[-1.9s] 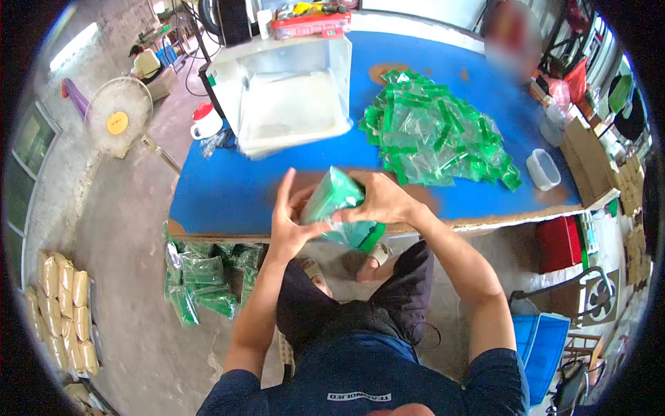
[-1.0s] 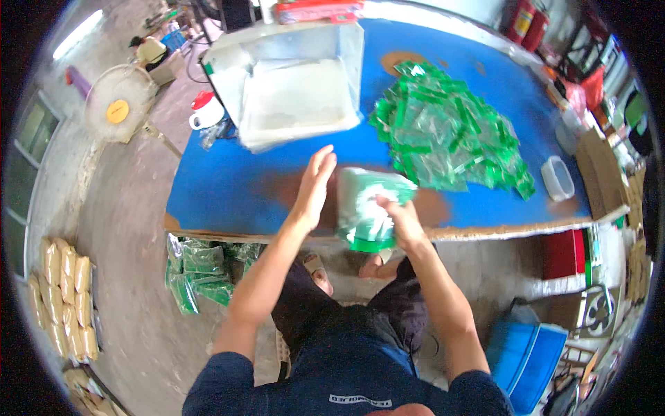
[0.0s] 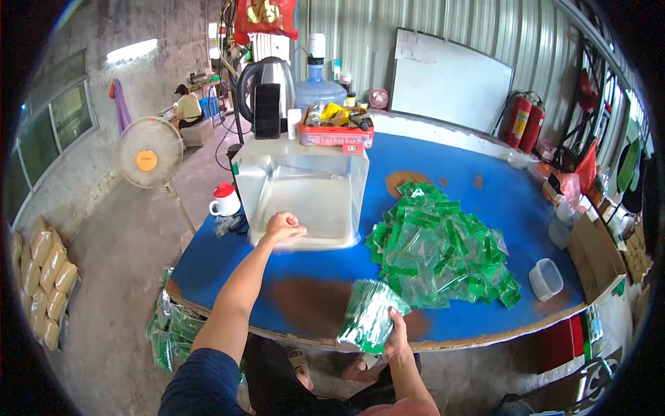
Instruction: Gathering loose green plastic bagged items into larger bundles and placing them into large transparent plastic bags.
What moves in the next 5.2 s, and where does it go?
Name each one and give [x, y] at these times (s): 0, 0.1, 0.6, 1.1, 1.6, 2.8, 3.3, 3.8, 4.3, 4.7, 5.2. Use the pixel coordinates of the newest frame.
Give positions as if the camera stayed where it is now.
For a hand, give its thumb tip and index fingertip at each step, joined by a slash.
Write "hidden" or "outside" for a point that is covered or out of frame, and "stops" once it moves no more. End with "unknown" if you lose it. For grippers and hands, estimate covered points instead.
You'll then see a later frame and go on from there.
stack of green-topped packets: [371, 315] [372, 315] [373, 308] [374, 311] [348, 313] [316, 333] [323, 337] [325, 320] [327, 315] [323, 305] [314, 312]
large clear plastic bag: [306, 213] [309, 215] [311, 210] [313, 263] [323, 276] [329, 330] [341, 332] [340, 329] [337, 322] [325, 322] [310, 335]
left hand: [303, 226]/[296, 224] [305, 224]/[298, 222] [301, 179]/[293, 185] [314, 243]/[305, 244] [344, 284]/[332, 286] [403, 329]/[424, 319] [282, 304]/[302, 302] [285, 300]/[303, 299] [293, 308]/[302, 306] [284, 297]/[293, 297] [278, 301]/[277, 299]
right hand: [390, 309]/[378, 302] [391, 308]/[379, 301] [391, 299]/[380, 292] [384, 301]/[389, 292] [354, 291]/[346, 291] [319, 324]/[319, 310] [329, 316]/[321, 312] [374, 309]/[345, 294] [374, 312]/[340, 303] [354, 311]/[338, 310] [324, 344]/[324, 332]

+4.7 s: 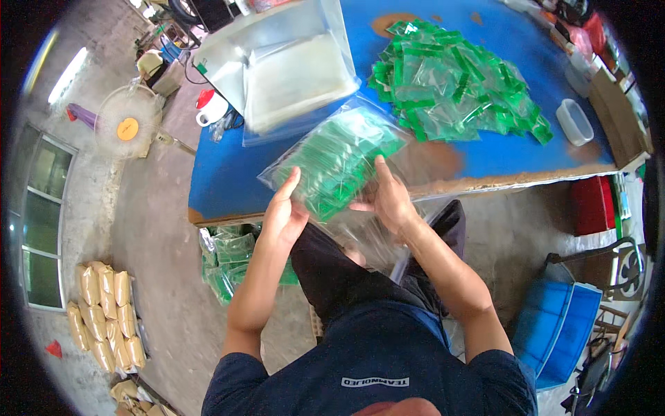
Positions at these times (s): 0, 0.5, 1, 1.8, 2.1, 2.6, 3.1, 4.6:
stack of green-topped packets: [338, 161] [331, 173] [323, 173] [358, 165] [358, 165] [358, 165] [310, 169] [242, 167]
large clear plastic bag: [351, 185] [340, 204] [336, 205] [364, 198] [363, 201] [363, 201] [313, 198] [246, 194]
large clear plastic bag: [297, 100] [297, 100] [297, 100] [297, 100] [297, 82] [306, 75] hidden hidden
left hand: [295, 169]/[306, 167] [293, 178]/[293, 177] [284, 180]/[288, 174] [327, 140]/[329, 120] [311, 105]/[295, 93] [358, 159]/[347, 124] [308, 189]/[299, 157] [373, 218]/[389, 221]
right hand: [375, 159]/[358, 165] [355, 208]/[351, 195] [339, 225]/[341, 197] [358, 263]/[350, 259] [373, 287]/[366, 274] [448, 196]/[435, 193] [416, 102]/[429, 73] [394, 178]/[391, 162]

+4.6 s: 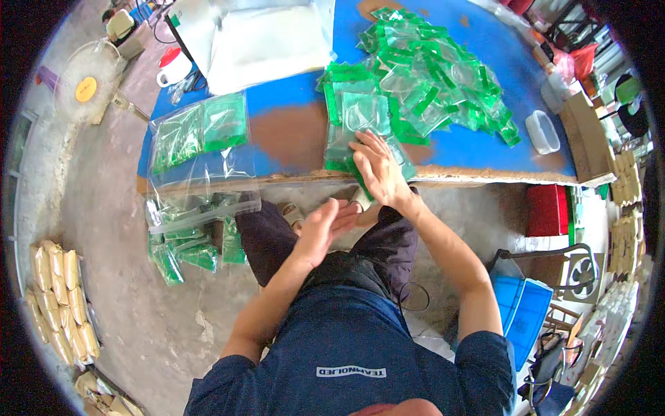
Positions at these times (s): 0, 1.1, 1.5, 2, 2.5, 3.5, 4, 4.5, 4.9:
stack of green-topped packets: hidden [260, 179] [287, 168] [288, 175] [279, 192] [295, 184] [286, 197] [276, 208] [290, 192]
left hand: [330, 198]/[346, 202] [273, 194]/[265, 185] [295, 189]/[293, 183] [289, 192]/[290, 185] [285, 213]/[283, 200] [301, 202]/[304, 188] [285, 220]/[292, 198] [279, 238]/[287, 214] [293, 216]/[291, 198]
right hand: [356, 158]/[355, 142] [352, 157]/[353, 153] [338, 128]/[353, 109] [346, 135]/[350, 112] [337, 181]/[328, 146] [338, 162]/[324, 150] [365, 163]/[361, 151] [326, 188]/[318, 165] [339, 100]/[350, 78]

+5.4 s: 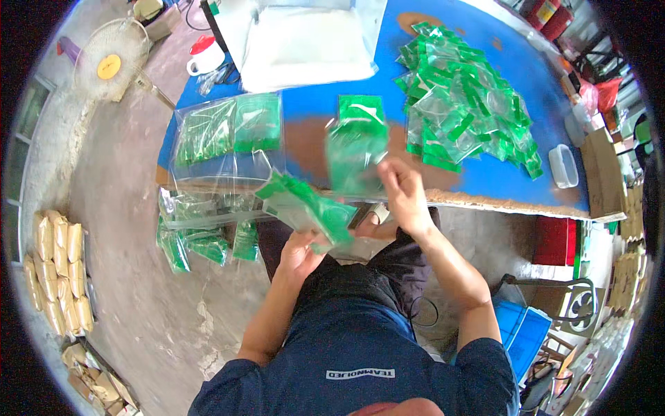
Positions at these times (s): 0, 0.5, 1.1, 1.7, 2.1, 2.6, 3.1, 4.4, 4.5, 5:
stack of green-topped packets: [306, 208] [294, 223] [348, 142] [354, 140] [319, 151] [312, 192] [301, 213] [325, 218] [343, 245] [312, 198]
left hand: [309, 232]/[325, 206] [305, 250]/[306, 216] [348, 170]/[328, 120] [359, 168]/[348, 137] [324, 183]/[321, 159] [315, 217]/[316, 199] [300, 242]/[306, 213] [326, 254]/[323, 225] [332, 253]/[339, 227] [310, 235]/[314, 210]
right hand: [385, 164]/[382, 168] [359, 206]/[351, 185] [361, 165]/[380, 120] [362, 171]/[382, 135] [430, 108]/[458, 99] [379, 174]/[390, 142] [353, 199]/[351, 162] [404, 217]/[404, 184] [406, 218]/[402, 188] [385, 137]/[412, 123]

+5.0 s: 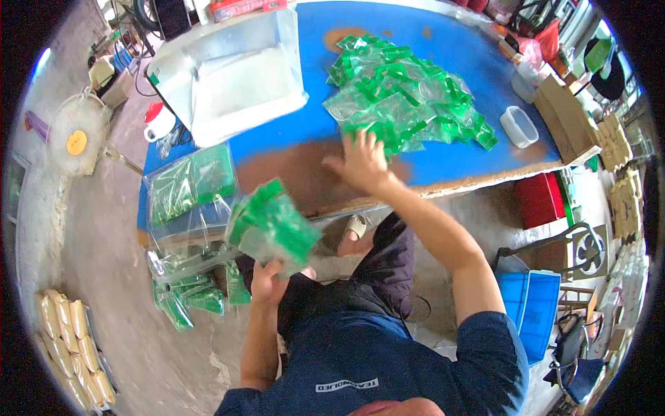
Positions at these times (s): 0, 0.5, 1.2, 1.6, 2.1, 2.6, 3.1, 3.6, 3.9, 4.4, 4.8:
stack of green-topped packets: [272, 226] [277, 215] [278, 238] [278, 220] [281, 222] [279, 223] [269, 234] [280, 228] [279, 223] [276, 231] [276, 230]
left hand: [278, 260]/[278, 236] [273, 251]/[288, 224] [277, 271]/[282, 247] [280, 251]/[280, 232] [278, 257]/[277, 234] [272, 258]/[275, 235] [263, 272]/[273, 247] [279, 257]/[288, 239] [274, 256]/[273, 235] [269, 265]/[284, 245] [275, 258]/[281, 238]
right hand: [329, 153]/[353, 132] [322, 198]/[323, 200] [343, 165]/[342, 133] [323, 214]/[319, 190] [324, 154]/[336, 140] [339, 150]/[361, 131] [303, 202]/[312, 172] [334, 180]/[346, 161] [323, 159]/[330, 152] [319, 198]/[321, 176] [329, 219]/[331, 190]

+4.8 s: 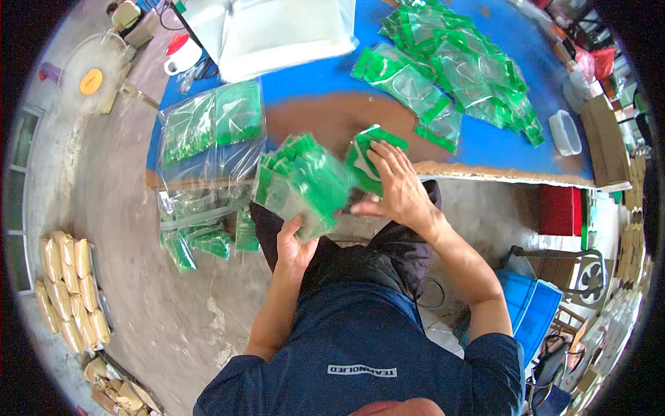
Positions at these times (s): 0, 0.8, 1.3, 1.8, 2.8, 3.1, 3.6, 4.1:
stack of green-topped packets: [303, 184] [310, 170] [314, 170] [315, 140] [335, 125] [332, 119] [318, 121] [288, 181]
left hand: [298, 215]/[307, 194] [322, 206]/[312, 184] [339, 203]/[325, 180] [337, 186]/[323, 152] [342, 163]/[330, 113] [341, 155]/[340, 114] [325, 155]/[320, 126] [264, 203]/[282, 188]
right hand: [365, 182]/[373, 151] [374, 165]/[382, 155] [348, 195]/[371, 177] [354, 175]/[362, 97] [347, 156]/[360, 107] [342, 160]/[359, 103] [330, 167]/[354, 131] [350, 145]/[362, 122]

